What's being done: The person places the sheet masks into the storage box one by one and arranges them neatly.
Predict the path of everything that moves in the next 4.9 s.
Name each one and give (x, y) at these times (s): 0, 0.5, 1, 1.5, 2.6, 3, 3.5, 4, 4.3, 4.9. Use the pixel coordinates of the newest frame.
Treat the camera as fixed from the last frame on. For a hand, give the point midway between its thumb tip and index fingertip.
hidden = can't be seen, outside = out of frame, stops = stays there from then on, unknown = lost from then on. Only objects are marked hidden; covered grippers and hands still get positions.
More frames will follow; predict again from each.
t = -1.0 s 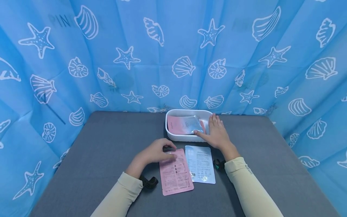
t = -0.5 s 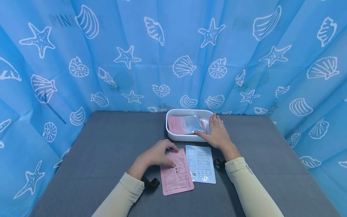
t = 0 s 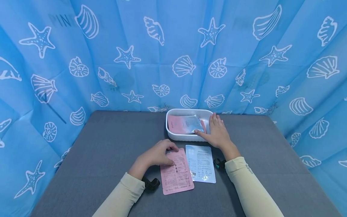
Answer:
pink sheet mask packet: (176, 172) (176, 172) (178, 175) (178, 175) (176, 163) (168, 152) (163, 145) (160, 137) (158, 132) (161, 127)
left hand: (180, 158) (179, 159) (177, 162) (177, 162) (177, 151) (171, 141) (165, 132) (158, 125) (155, 121) (155, 120)

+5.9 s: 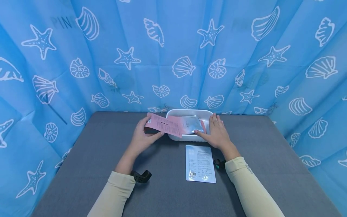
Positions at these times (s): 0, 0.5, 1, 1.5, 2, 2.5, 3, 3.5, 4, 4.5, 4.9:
pink sheet mask packet: (165, 125) (167, 124) (172, 124) (173, 123) (176, 124) (180, 124) (183, 125) stops
left hand: (160, 123) (162, 124) (165, 126) (165, 128) (167, 131) (171, 134) (175, 135) (178, 136) (180, 136) (186, 145) (192, 149)

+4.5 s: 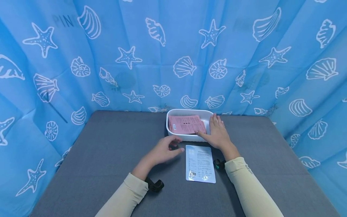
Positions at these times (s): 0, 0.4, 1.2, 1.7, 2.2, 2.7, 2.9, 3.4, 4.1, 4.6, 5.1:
light blue sheet mask packet: (200, 164) (200, 164) (200, 164) (201, 166) (197, 167) (192, 168) (191, 167) (176, 155) (166, 139) (161, 129) (162, 128)
left hand: (186, 145) (192, 149) (200, 153) (200, 158) (197, 158) (194, 157) (193, 156) (182, 142) (168, 124) (160, 116) (162, 114)

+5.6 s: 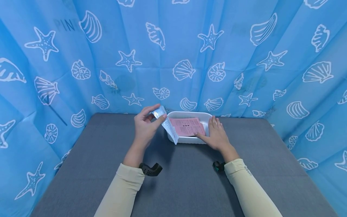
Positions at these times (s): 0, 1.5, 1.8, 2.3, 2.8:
light blue sheet mask packet: (167, 125) (184, 126) stops
left hand: (166, 111) (172, 125) (178, 131) (178, 131) (173, 130)

